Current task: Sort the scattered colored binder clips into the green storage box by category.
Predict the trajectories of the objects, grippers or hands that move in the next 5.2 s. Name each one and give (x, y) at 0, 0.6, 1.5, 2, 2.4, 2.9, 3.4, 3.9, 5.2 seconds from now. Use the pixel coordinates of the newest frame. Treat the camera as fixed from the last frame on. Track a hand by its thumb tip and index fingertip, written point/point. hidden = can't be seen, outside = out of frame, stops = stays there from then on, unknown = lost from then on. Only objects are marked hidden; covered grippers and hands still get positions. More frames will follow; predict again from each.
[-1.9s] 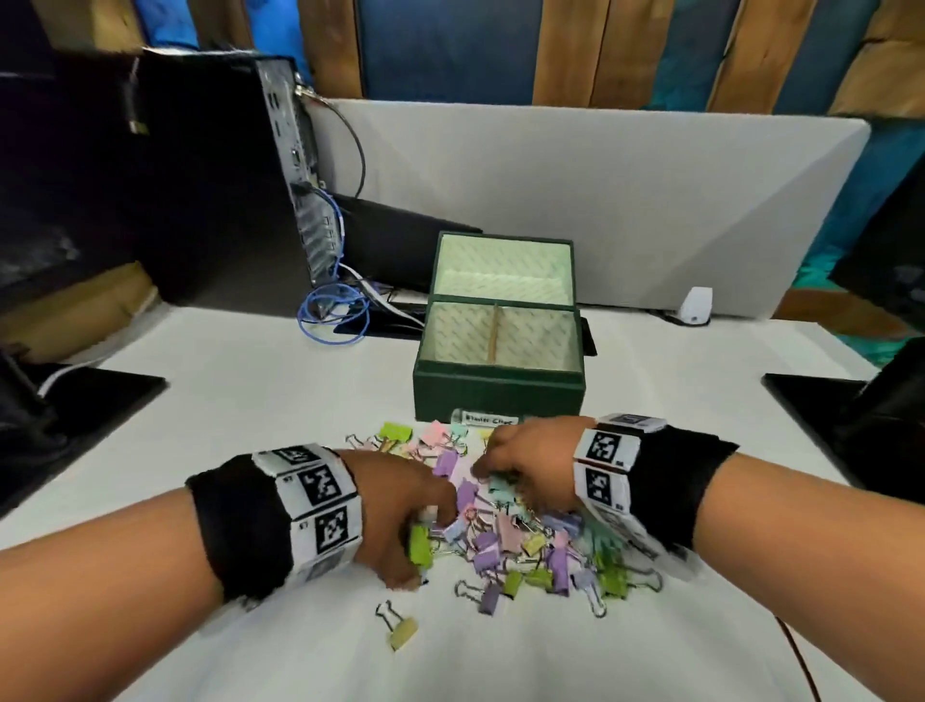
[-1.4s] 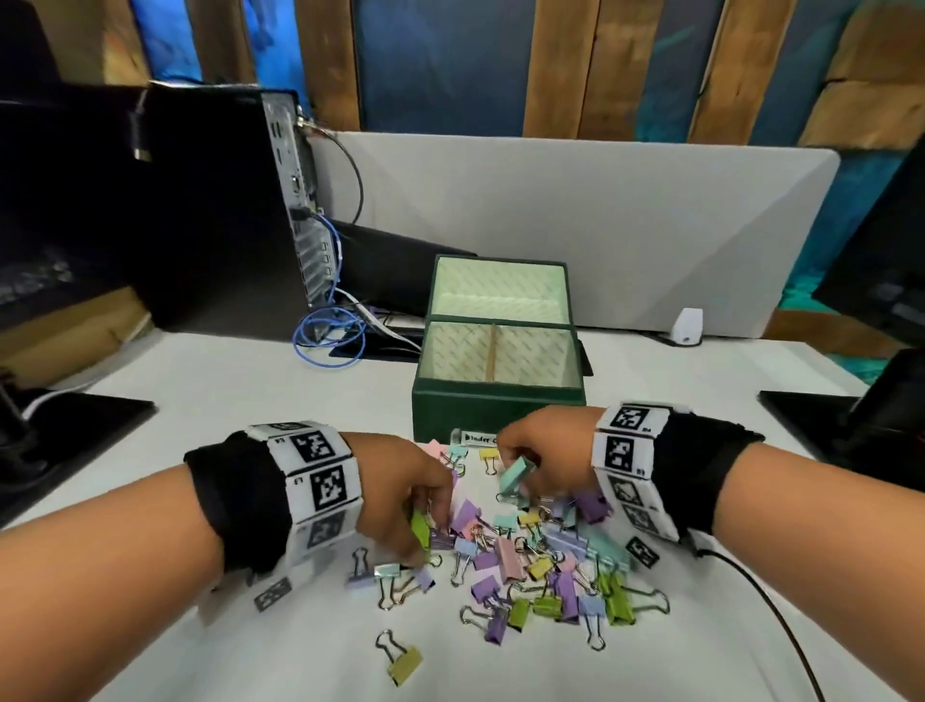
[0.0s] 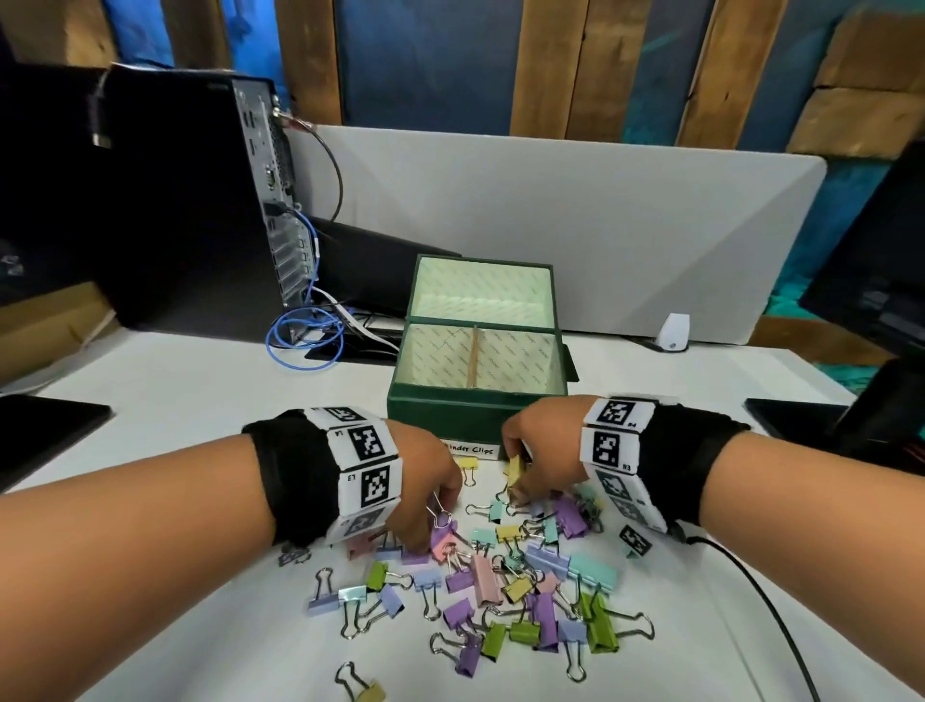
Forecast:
large green binder clip: hidden (354, 363) (427, 334) hidden hidden hidden hidden hidden hidden
purple binder clip: (439, 534) (394, 386) (445, 380) hidden hidden hidden hidden hidden hidden
yellow binder clip: (372, 501) (372, 501) (372, 501) (372, 501) (378, 502) (385, 381) (435, 328) hidden hidden
pink binder clip: (408, 463) (408, 463) (408, 463) (408, 463) (408, 463) (408, 463) (408, 463) (413, 469) (442, 341)
left hand: (431, 542)/(450, 508) (400, 404)/(400, 368) (439, 368)/(463, 326) (363, 485)/(389, 469) (382, 517)/(388, 489) (377, 399)/(400, 375) (438, 343)/(447, 313) (364, 447)/(368, 427) (376, 475)/(373, 452)
right hand: (508, 488)/(507, 454) (477, 319)/(487, 315) (505, 388)/(473, 380) (437, 493)/(408, 492) (419, 521)/(420, 495) (442, 384)/(443, 386) (448, 392)/(444, 382) (420, 472)/(390, 465) (439, 359)/(423, 326)

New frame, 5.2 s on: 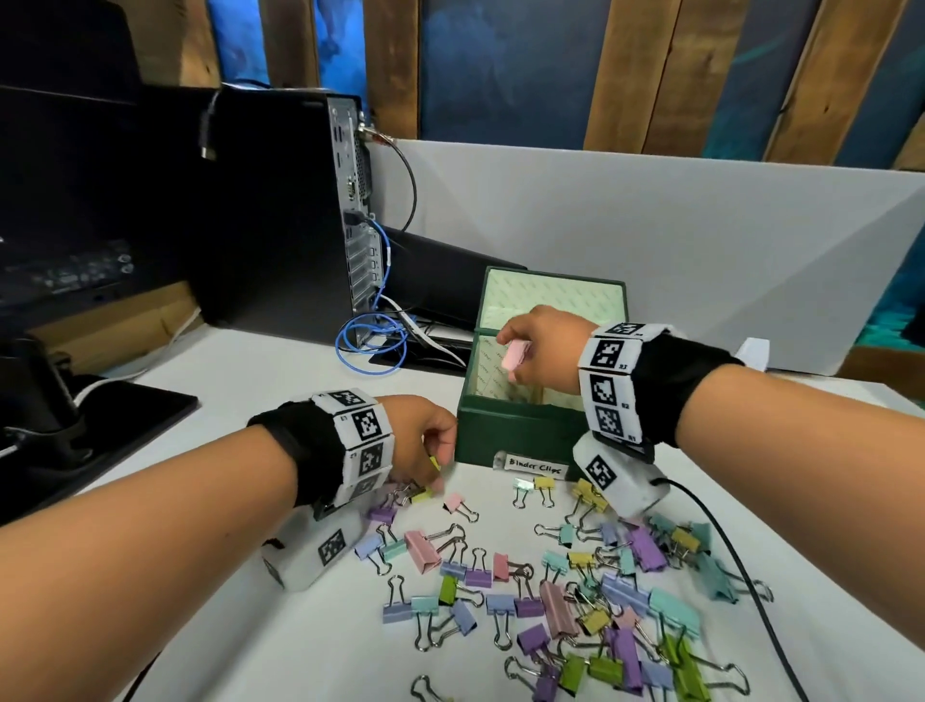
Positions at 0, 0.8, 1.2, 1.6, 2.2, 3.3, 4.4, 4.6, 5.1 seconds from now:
large pink binder clip: (556, 608) (556, 608) (552, 601) (539, 533) (539, 344) hidden hidden hidden hidden
small mint binder clip: hidden hidden hidden hidden (544, 542) (544, 542) hidden hidden (520, 532)
left hand: (443, 485)/(442, 462) (521, 373)/(521, 360) (443, 554)/(450, 510) (466, 563)/(441, 533) (449, 570)/(459, 515) (439, 445)/(426, 436) (427, 556)/(463, 501) (439, 551)/(485, 497) (438, 545)/(455, 530)
right hand: (511, 373)/(495, 339) (564, 601)/(529, 578) (544, 638)/(522, 580) (529, 536)/(515, 527) (520, 363)/(526, 332) (542, 518)/(494, 479) (537, 560)/(490, 531) (531, 581)/(481, 533) (530, 565)/(504, 551)

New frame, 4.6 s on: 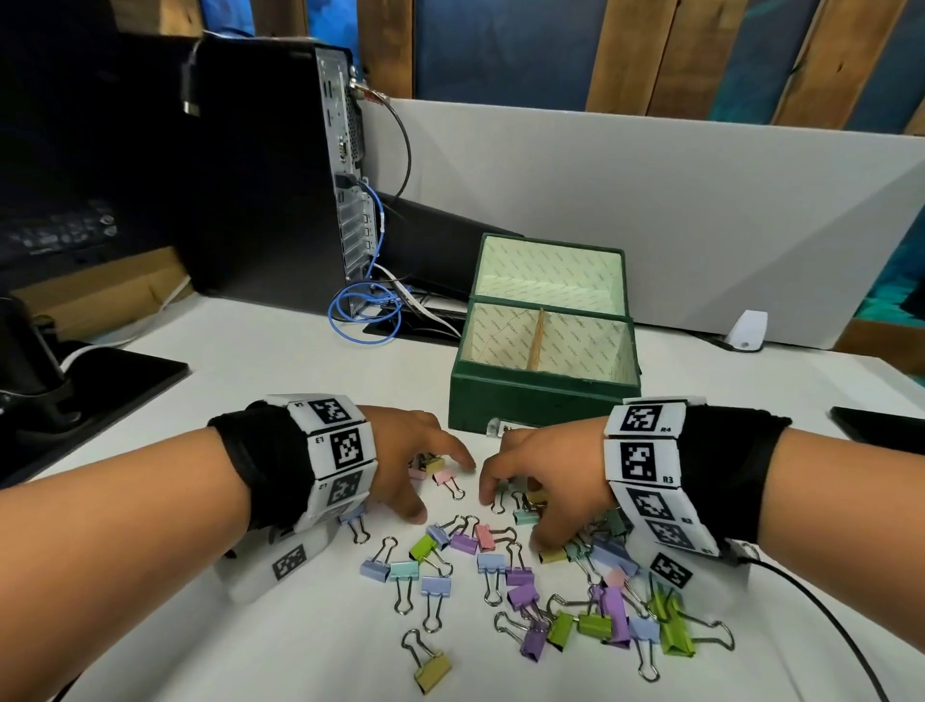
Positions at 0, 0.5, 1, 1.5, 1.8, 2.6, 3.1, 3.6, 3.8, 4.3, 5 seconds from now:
small mint binder clip: hidden (512, 496) (528, 499) (578, 407) (580, 334) hidden hidden hidden hidden hidden hidden
small mint binder clip: hidden hidden hidden (522, 500) (522, 500) (522, 500) (522, 500) (535, 510) (541, 509) (543, 510) hidden
small yellow binder clip: (435, 466) (435, 466) (435, 466) (435, 466) (435, 466) (435, 466) (435, 466) (454, 481) (455, 483) (462, 489) hidden
small purple binder clip: hidden hidden hidden hidden hidden hidden hidden hidden (432, 460) (440, 464) (431, 433)
left hand: (431, 514)/(478, 463) (430, 508)/(447, 494) (425, 507)/(448, 492) (420, 494)/(430, 490) (431, 478)/(445, 482) (565, 318)/(570, 303) (437, 484)/(452, 433) (446, 491)/(471, 457) (448, 489)/(474, 463) (444, 487)/(472, 467) (426, 460)/(442, 451)
right hand: (522, 542)/(473, 497) (522, 527)/(496, 513) (531, 524)/(511, 506) (549, 395)/(537, 386) (578, 342)/(568, 332) (566, 478)/(523, 476) (556, 521)/(498, 495) (542, 538)/(508, 508) (552, 529)/(519, 511) (546, 520)/(528, 509) (571, 349)/(580, 334)

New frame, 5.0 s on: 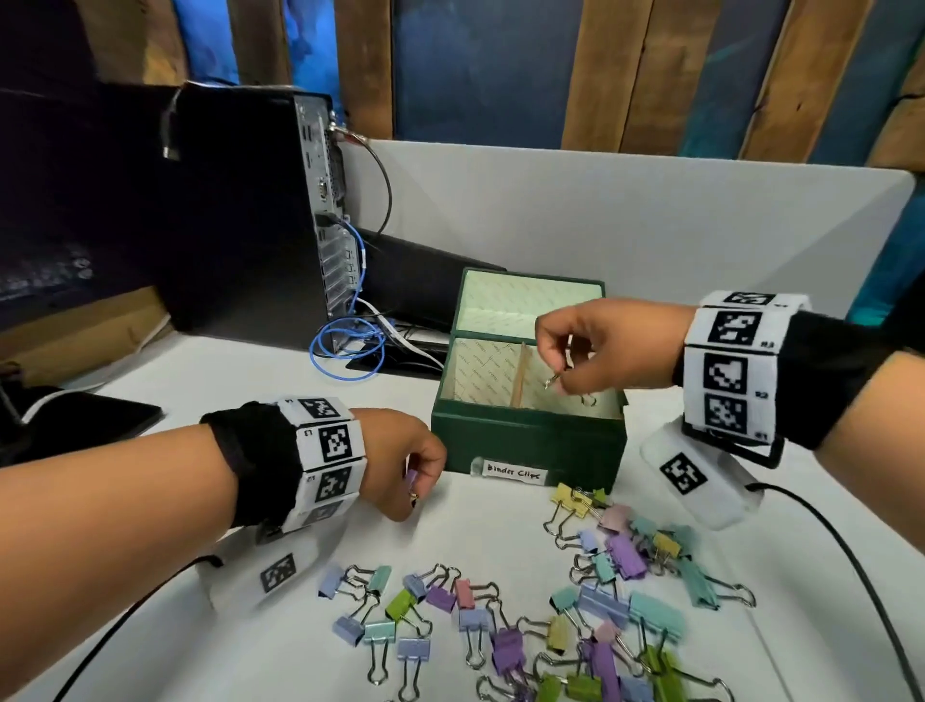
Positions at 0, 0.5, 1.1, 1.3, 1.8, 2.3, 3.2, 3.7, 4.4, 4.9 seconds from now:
small purple binder clip: (410, 478) (549, 347) hidden hidden hidden hidden hidden hidden hidden hidden
small pink binder clip: (464, 592) (464, 592) (464, 592) (464, 592) (453, 571) hidden hidden hidden hidden hidden
left hand: (406, 506)/(421, 496) (561, 373)/(567, 353) (405, 498)/(426, 485) (366, 639)/(407, 551) (378, 602)/(413, 546) (419, 583)/(441, 530) (427, 563)/(432, 548) (421, 552)/(439, 551) (417, 551)/(424, 550) (506, 383)/(519, 381)
right hand: (551, 387)/(558, 372) (580, 369)/(579, 368) (518, 541)/(473, 567) (480, 612)/(409, 578) (447, 578)/(419, 553) (451, 577)/(430, 549) (495, 569)/(482, 556) (518, 551)/(514, 547) (561, 377)/(541, 379) (542, 502)/(518, 509)

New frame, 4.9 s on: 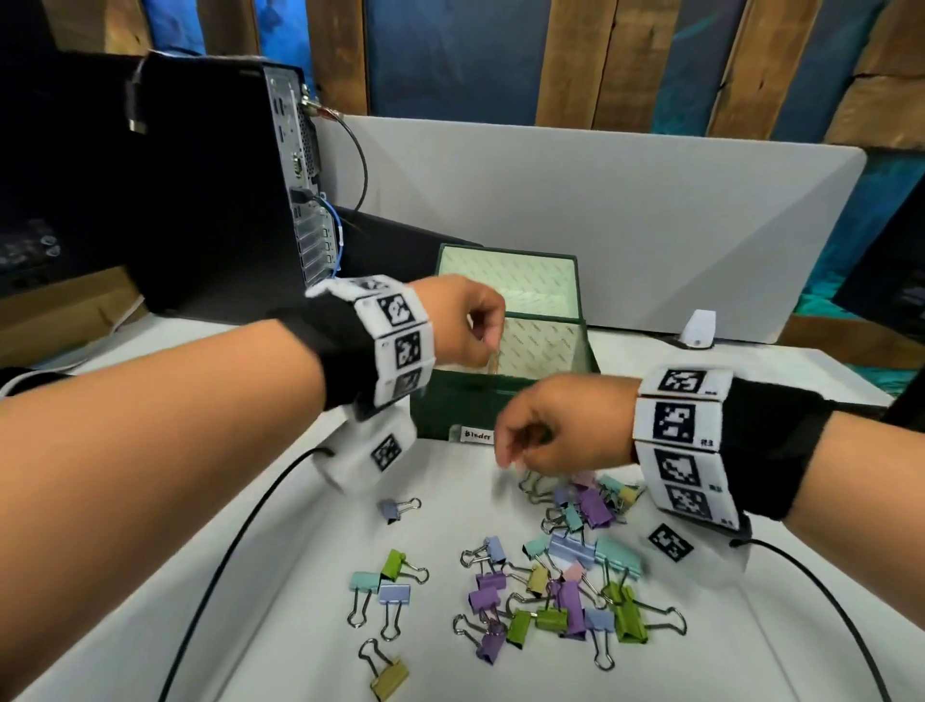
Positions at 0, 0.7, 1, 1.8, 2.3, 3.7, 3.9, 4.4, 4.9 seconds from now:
small green binder clip: (393, 564) (393, 564) (393, 564) (408, 541) (414, 539) (473, 431) (524, 361) hidden hidden
small mint binder clip: (364, 580) (364, 580) hidden hidden hidden (447, 448) (498, 376) hidden hidden
left hand: (480, 349)/(491, 345) (451, 452)/(476, 428) (394, 582)/(438, 532) (420, 561)/(451, 536) (419, 558)/(446, 526) (458, 427)/(473, 418) (516, 359)/(523, 344) (532, 350)/(527, 343) (408, 651)/(488, 567)
right hand: (514, 457)/(491, 465) (514, 567)/(458, 549) (501, 547)/(478, 542) (507, 572)/(486, 561) (517, 538)/(502, 548) (558, 568)/(512, 556) (557, 580)/(510, 559) (570, 584)/(508, 548) (583, 614)/(493, 561)

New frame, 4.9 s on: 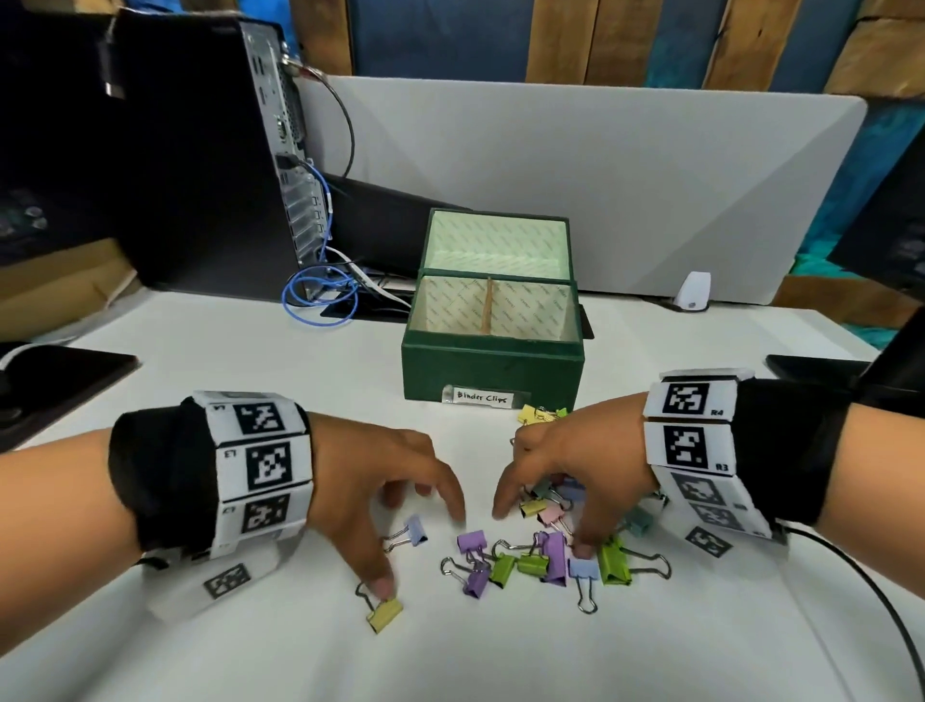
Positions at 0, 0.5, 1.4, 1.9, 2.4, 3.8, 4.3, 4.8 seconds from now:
small blue binder clip: (416, 530) (427, 524) (438, 503) hidden hidden hidden hidden hidden
yellow binder clip: (384, 614) (427, 540) (430, 482) (432, 450) hidden hidden hidden hidden
small purple binder clip: (471, 541) (471, 541) (448, 513) (447, 456) (505, 296) hidden hidden hidden
small pink binder clip: (551, 514) (533, 505) (529, 471) (527, 312) hidden hidden hidden hidden
large blue binder clip: hidden hidden (565, 490) (565, 490) (565, 490) (533, 470) (497, 384) (419, 297)
pale pink binder clip: hidden hidden hidden (576, 427) (576, 427) (600, 448) (582, 374) (484, 309)
left hand: (400, 589)/(476, 514) (445, 570)/(503, 518) (449, 533)/(469, 509) (443, 472)/(465, 453) (514, 317)/(513, 292) (533, 499)/(548, 485) (495, 400)/(521, 376) (425, 280)/(437, 269)
right hand: (567, 555)/(483, 511) (544, 538)/(492, 511) (526, 491)/(512, 481) (516, 322)/(508, 313) (561, 320)/(534, 318) (594, 475)/(575, 449) (578, 384)/(569, 378) (490, 308)/(469, 290)

